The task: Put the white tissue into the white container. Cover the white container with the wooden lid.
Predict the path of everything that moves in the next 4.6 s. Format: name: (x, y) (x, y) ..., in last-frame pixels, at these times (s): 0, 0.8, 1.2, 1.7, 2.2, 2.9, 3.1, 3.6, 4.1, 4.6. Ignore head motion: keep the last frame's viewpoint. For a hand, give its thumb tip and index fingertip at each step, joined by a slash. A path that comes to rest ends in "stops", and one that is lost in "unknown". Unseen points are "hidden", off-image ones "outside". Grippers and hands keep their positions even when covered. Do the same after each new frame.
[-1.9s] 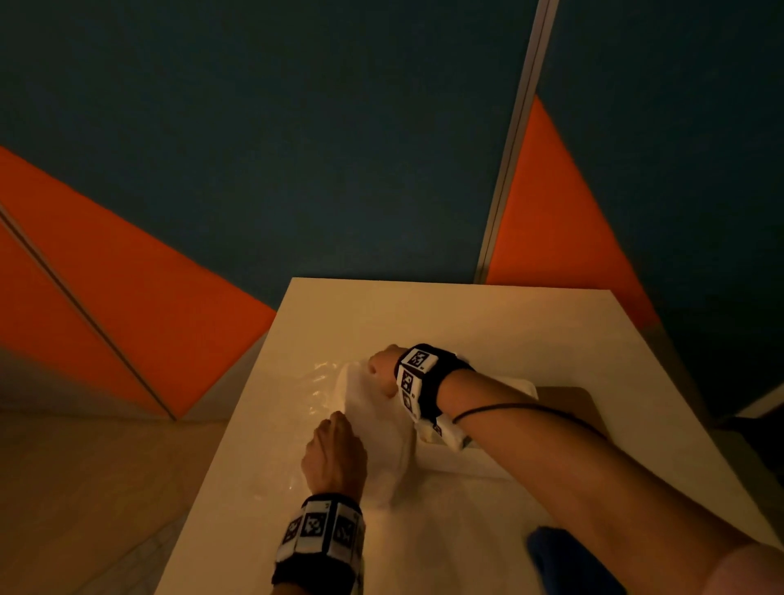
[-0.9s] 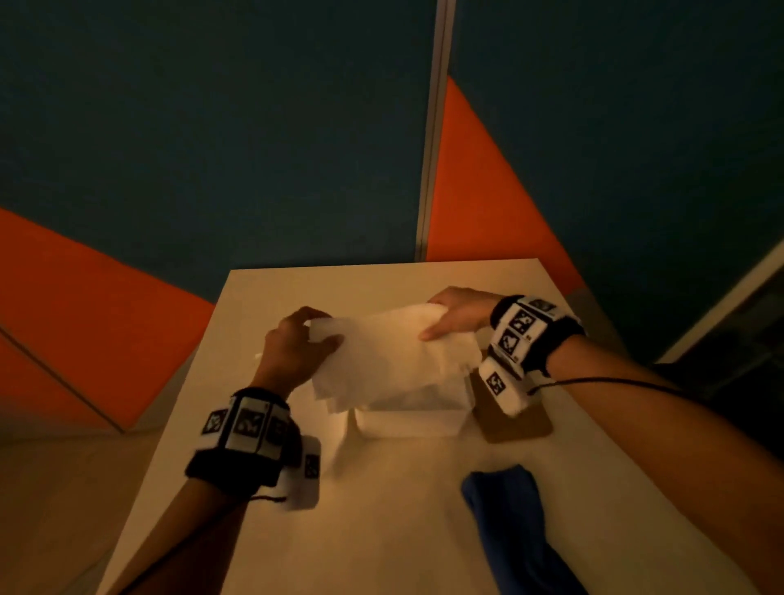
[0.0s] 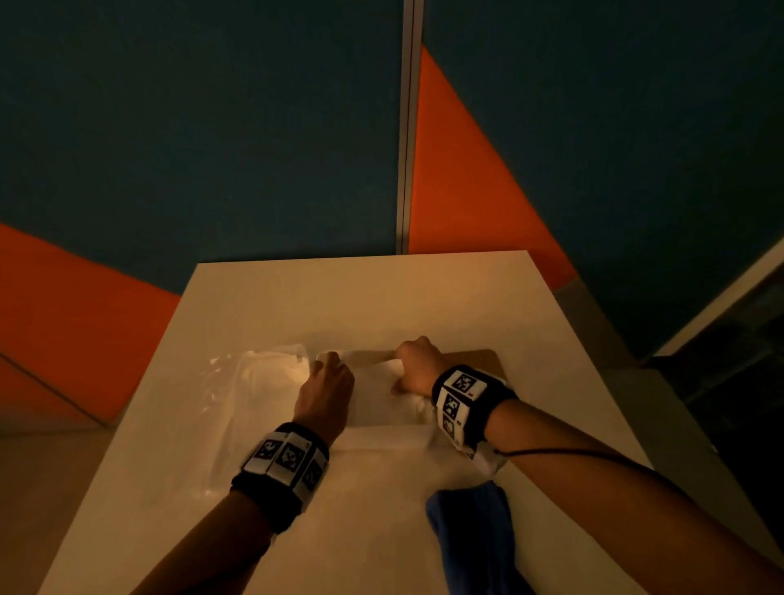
white tissue: (375, 393) (376, 393) (401, 394) (407, 394) (407, 393) (421, 361) (405, 375) (396, 363) (390, 372) (395, 387)
wooden lid with slot: (480, 368) (480, 368) (480, 368) (476, 395) (475, 396) (422, 362) (396, 374) (393, 365) (397, 389) (399, 400)
left hand: (340, 393)/(344, 378) (346, 400)/(348, 380) (393, 370)/(394, 354) (407, 368)/(398, 361) (403, 364)/(409, 357) (377, 367)/(386, 374) (355, 366)/(375, 379) (361, 356)/(386, 358) (385, 347)/(395, 335) (395, 377)/(394, 364)
right hand: (391, 390)/(401, 358) (407, 393)/(403, 388) (400, 368)/(397, 359) (493, 414)/(525, 398) (479, 408)/(506, 399) (447, 366)/(438, 324) (410, 368)/(396, 330) (407, 359)/(397, 324) (400, 368)/(390, 347) (391, 384)/(387, 362)

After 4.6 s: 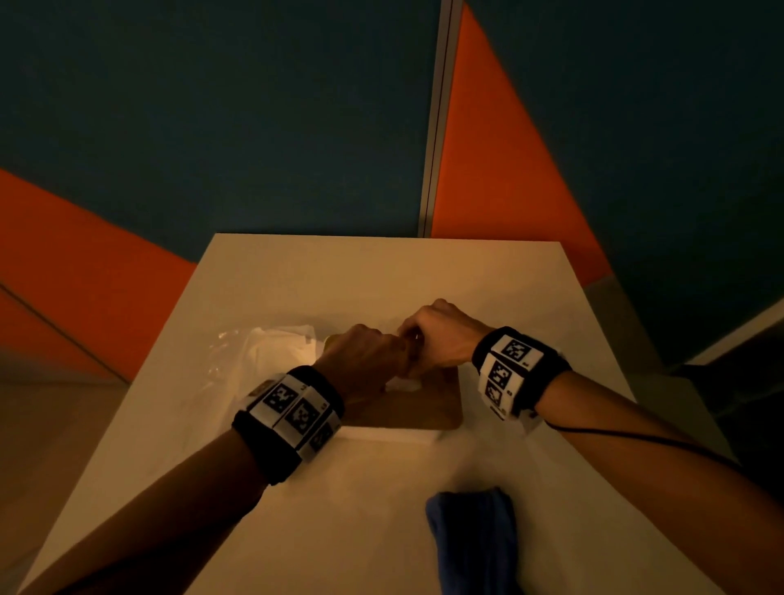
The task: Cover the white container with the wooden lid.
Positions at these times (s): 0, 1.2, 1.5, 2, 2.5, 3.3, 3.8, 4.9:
wooden lid with slot: (404, 399) (415, 402) (420, 391) (406, 397) (377, 382) (389, 394) stops
left hand: (404, 370)/(404, 357) (401, 384)/(409, 391) (409, 378)/(422, 368) (396, 366)/(417, 354) (328, 350)/(318, 345) (349, 349)/(338, 355) (337, 364)/(330, 365) (330, 367)/(326, 361)
right hand: (398, 378)/(397, 353) (438, 367)/(404, 341) (418, 370)/(402, 347) (409, 374)/(400, 342) (407, 368)/(402, 330) (418, 377)/(411, 337) (412, 372)/(407, 336) (420, 437)/(419, 339)

